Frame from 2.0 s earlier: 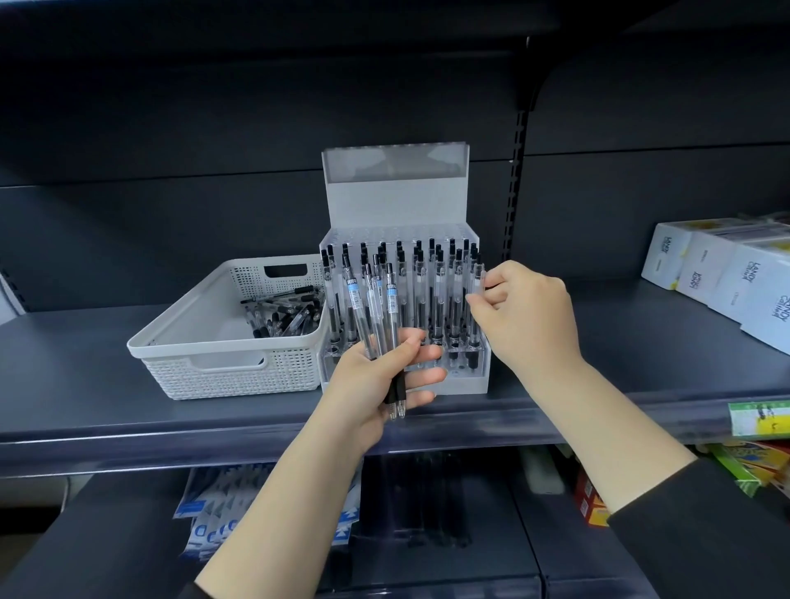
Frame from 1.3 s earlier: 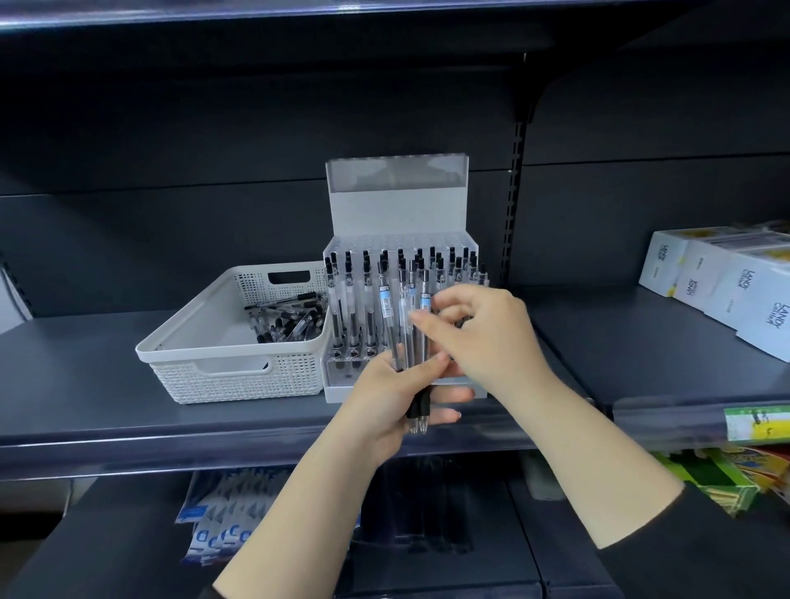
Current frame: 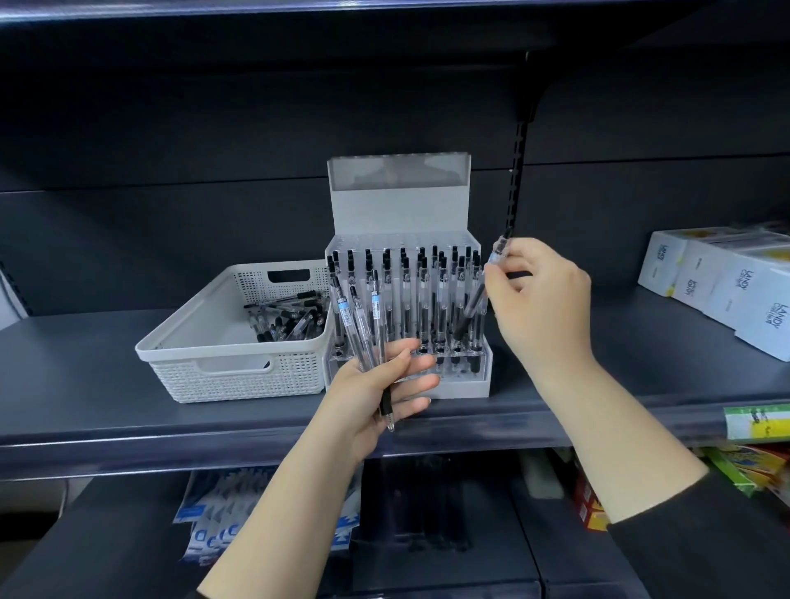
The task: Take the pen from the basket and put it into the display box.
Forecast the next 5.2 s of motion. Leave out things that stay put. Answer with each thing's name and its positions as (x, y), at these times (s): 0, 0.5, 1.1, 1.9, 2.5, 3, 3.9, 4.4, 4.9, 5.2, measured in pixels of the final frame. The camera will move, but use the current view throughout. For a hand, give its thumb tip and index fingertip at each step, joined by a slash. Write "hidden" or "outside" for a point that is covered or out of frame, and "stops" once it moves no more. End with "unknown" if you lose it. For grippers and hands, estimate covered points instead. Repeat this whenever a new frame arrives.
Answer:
small bunch of clear black pens: (368, 343) (368, 344) (364, 342) (365, 339) (388, 348) (363, 349) (350, 350) (346, 346) (349, 346) (374, 351)
clear pen with black grip: (478, 294) (479, 294) (466, 312) (467, 314) hidden hidden hidden hidden hidden hidden
clear pen with black grip: (381, 342) (382, 341) (378, 341) (378, 337) (405, 344) (462, 277) (452, 311) (446, 313) hidden hidden
left hand: (412, 353)/(422, 342) (413, 348)/(423, 339) (409, 347)/(418, 337) (408, 343)/(418, 334) (435, 357)/(448, 354) (405, 347)/(422, 342) (395, 349)/(406, 342) (393, 346)/(404, 337) (396, 345)/(407, 337) (423, 359)/(437, 360)
right hand: (495, 260)/(489, 259) (491, 262)/(487, 265) (472, 277)/(474, 269) (461, 291)/(467, 271) (404, 300)/(409, 298) (477, 241)/(487, 263) (444, 283)/(465, 307) (441, 287)/(465, 307) (427, 292)/(453, 313) (367, 319)/(381, 315)

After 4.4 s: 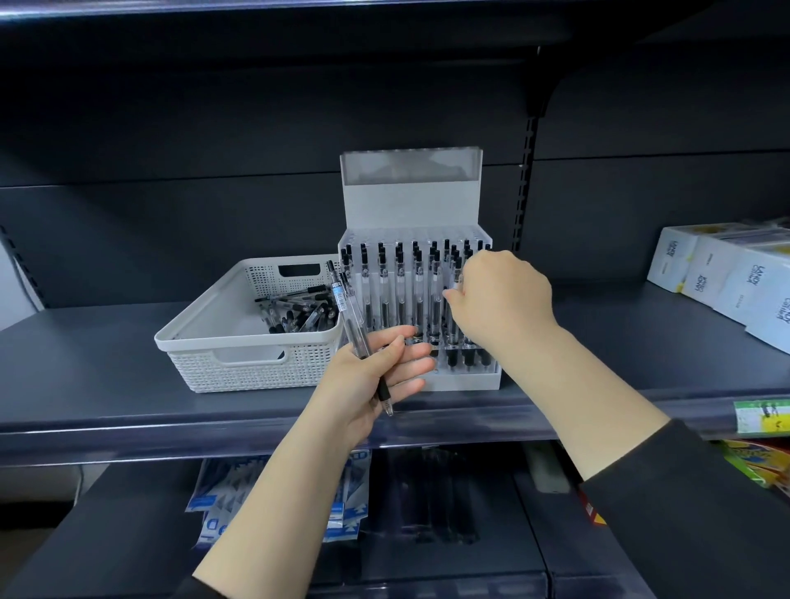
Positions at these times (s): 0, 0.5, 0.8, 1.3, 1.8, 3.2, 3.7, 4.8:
small bunch of clear black pens: (360, 337) (363, 337) (388, 342) (377, 341) (345, 342) (339, 341) (376, 336) (439, 294)
clear pen with black grip: hidden hidden (394, 344) (429, 315) (456, 290) (450, 309) hidden hidden
left hand: (406, 338)/(417, 329) (409, 337)/(420, 329) (436, 350)/(450, 351) (429, 343)/(445, 351) (394, 338)/(410, 345) (390, 340)/(403, 344) (426, 345)/(442, 354) (357, 327)/(371, 327)
right hand: (453, 280)/(478, 299) (440, 285)/(465, 305) (382, 310)/(395, 307) (435, 275)/(441, 305) (466, 247)/(469, 275) (426, 287)/(451, 316) (371, 290)/(378, 282) (440, 248)/(448, 252)

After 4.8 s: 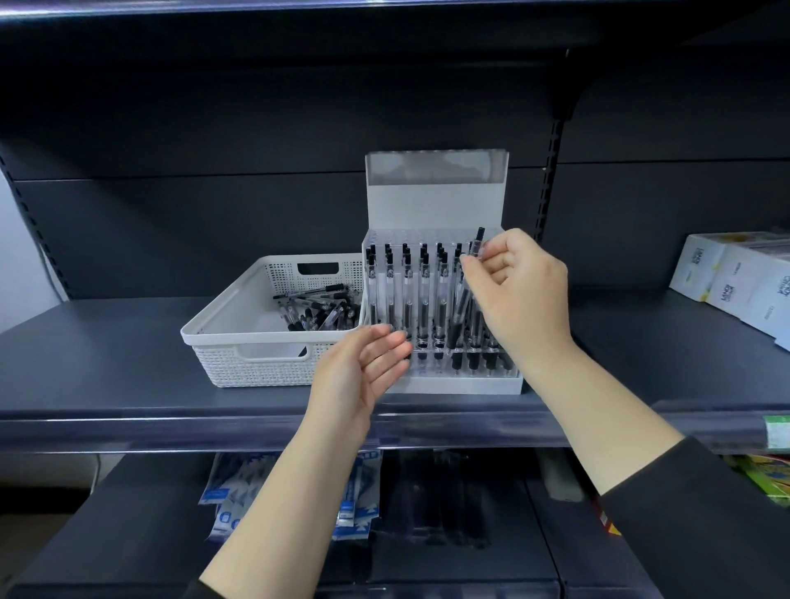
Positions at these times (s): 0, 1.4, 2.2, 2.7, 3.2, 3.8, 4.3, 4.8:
small bunch of clear black pens: (465, 296) (449, 300) hidden hidden hidden hidden hidden hidden
large bunch of clear black pens: hidden hidden hidden (317, 317) (314, 318) (307, 317) (302, 299) (298, 274)
left hand: (380, 328)/(394, 328) (367, 321)/(382, 320) (282, 252)/(301, 276) (291, 275)/(300, 308) (295, 285)/(303, 314) (304, 295)/(311, 312) (281, 282)/(291, 286) (293, 259)/(296, 251)
right hand: (468, 251)/(476, 255) (442, 283)/(467, 303) (303, 234)/(311, 250) (327, 259)/(334, 279) (312, 300)/(311, 296) (313, 313)/(306, 310) (301, 294)/(296, 288) (281, 258)/(289, 261)

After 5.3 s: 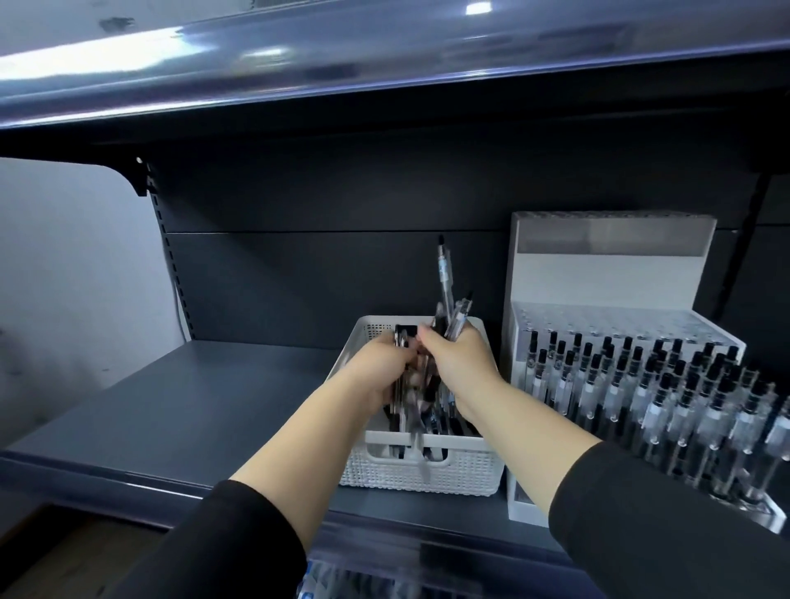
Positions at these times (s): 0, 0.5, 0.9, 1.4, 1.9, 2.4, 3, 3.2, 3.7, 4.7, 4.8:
large bunch of clear black pens: (426, 364) (437, 357) (423, 370) (424, 371) (422, 367) (423, 374) (423, 386) (421, 390) (419, 381) (413, 361) (416, 359)
left hand: (419, 347)/(422, 347) (413, 337)/(417, 334) (417, 339)/(430, 330) (426, 346)/(444, 334) (428, 346)/(441, 336) (425, 341)/(443, 347) (439, 362)/(452, 366) (441, 372)/(451, 381) (443, 366)/(453, 365) (422, 312)/(437, 327) (423, 309)/(438, 323)
right hand: (416, 321)/(419, 324) (431, 317)/(435, 317) (410, 377)/(410, 356) (417, 385)/(411, 362) (416, 381)/(411, 358) (412, 392)/(413, 366) (401, 403)/(397, 375) (389, 424)/(390, 398) (395, 409)/(393, 371) (400, 353)/(384, 349) (400, 356)/(384, 354)

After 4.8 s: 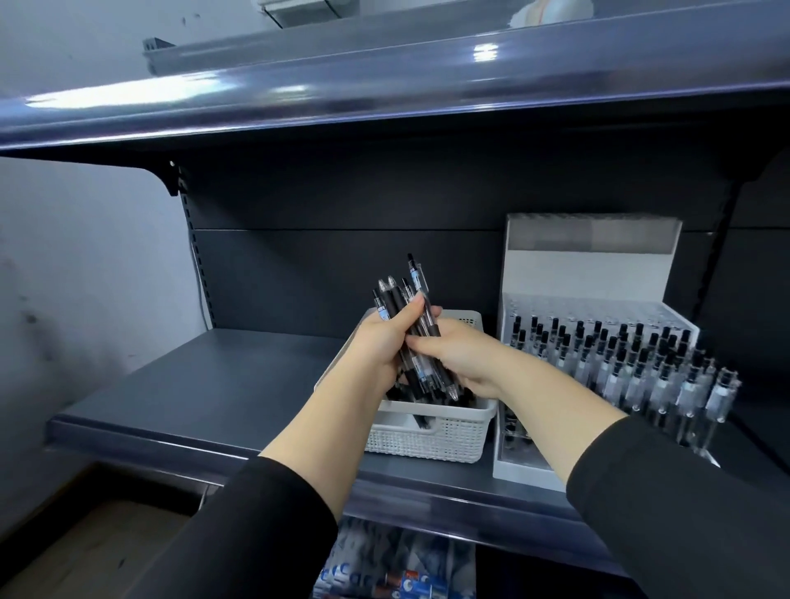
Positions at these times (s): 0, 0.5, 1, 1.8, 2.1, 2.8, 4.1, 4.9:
large bunch of clear black pens: (416, 340) (429, 333) (498, 408) (507, 502) (510, 490) (484, 473) (485, 466) (515, 479)
clear pen with black grip: hidden hidden hidden (537, 459) (545, 440) (622, 348) (581, 396) hidden
left hand: (423, 296)/(436, 309) (442, 289)/(461, 302) (515, 357)/(545, 378) (552, 460)/(564, 468) (549, 443)/(572, 448) (518, 426)/(525, 439) (519, 422)/(528, 435) (556, 432)/(563, 440)
right hand: (402, 337)/(389, 335) (411, 327)/(403, 320) (482, 398)/(494, 364) (526, 389)/(529, 389) (553, 386)/(554, 417) (655, 327)/(657, 285) (591, 353)/(585, 336) (506, 387)/(520, 375)

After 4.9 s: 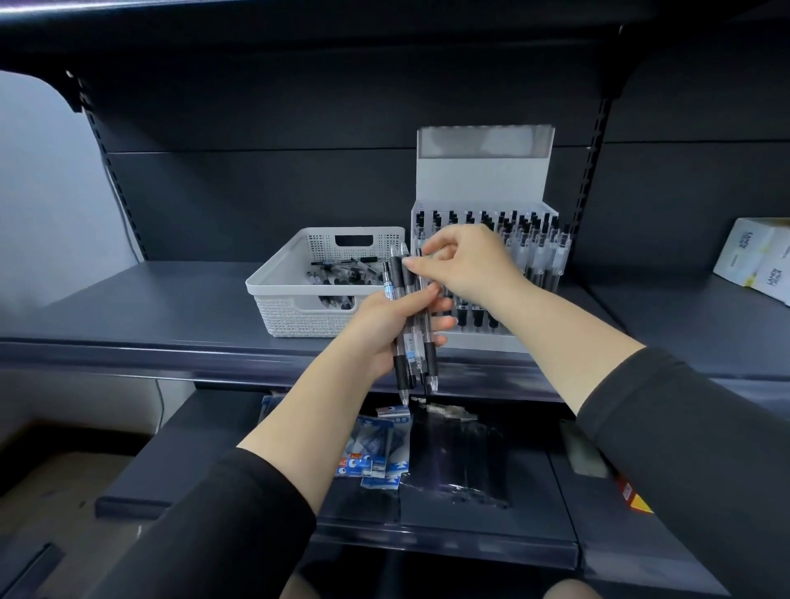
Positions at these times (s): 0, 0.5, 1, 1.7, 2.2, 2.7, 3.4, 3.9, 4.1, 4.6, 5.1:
large bunch of clear black pens: (411, 327) (416, 338) (416, 348) (391, 334) (380, 315) (371, 311) (367, 317) (394, 330) (402, 335) (410, 337) (425, 351)
pair of clear black pens: hidden (423, 320) (423, 306) (431, 222) (378, 290) (369, 275) (381, 289) hidden hidden hidden hidden
pair of clear black pens: hidden hidden hidden hidden hidden hidden hidden (386, 322) (395, 326) (401, 314) (412, 251)
left hand: (441, 288)/(447, 295) (451, 308)/(447, 312) (410, 279)/(448, 303) (394, 287)/(409, 291) (370, 273)/(395, 277) (351, 253)/(391, 269) (386, 274)/(400, 285) (415, 291)/(425, 298) (428, 306)/(439, 313) (436, 301)/(451, 313) (443, 316)/(460, 332)
right hand: (403, 257)/(417, 251) (385, 267)/(418, 268) (409, 243)/(423, 260) (471, 154)/(473, 163) (399, 291)/(389, 286) (407, 301)/(410, 311) (386, 325)/(382, 327) (352, 263)/(349, 243) (366, 276)/(371, 276) (385, 261)/(382, 255) (409, 196)/(403, 196)

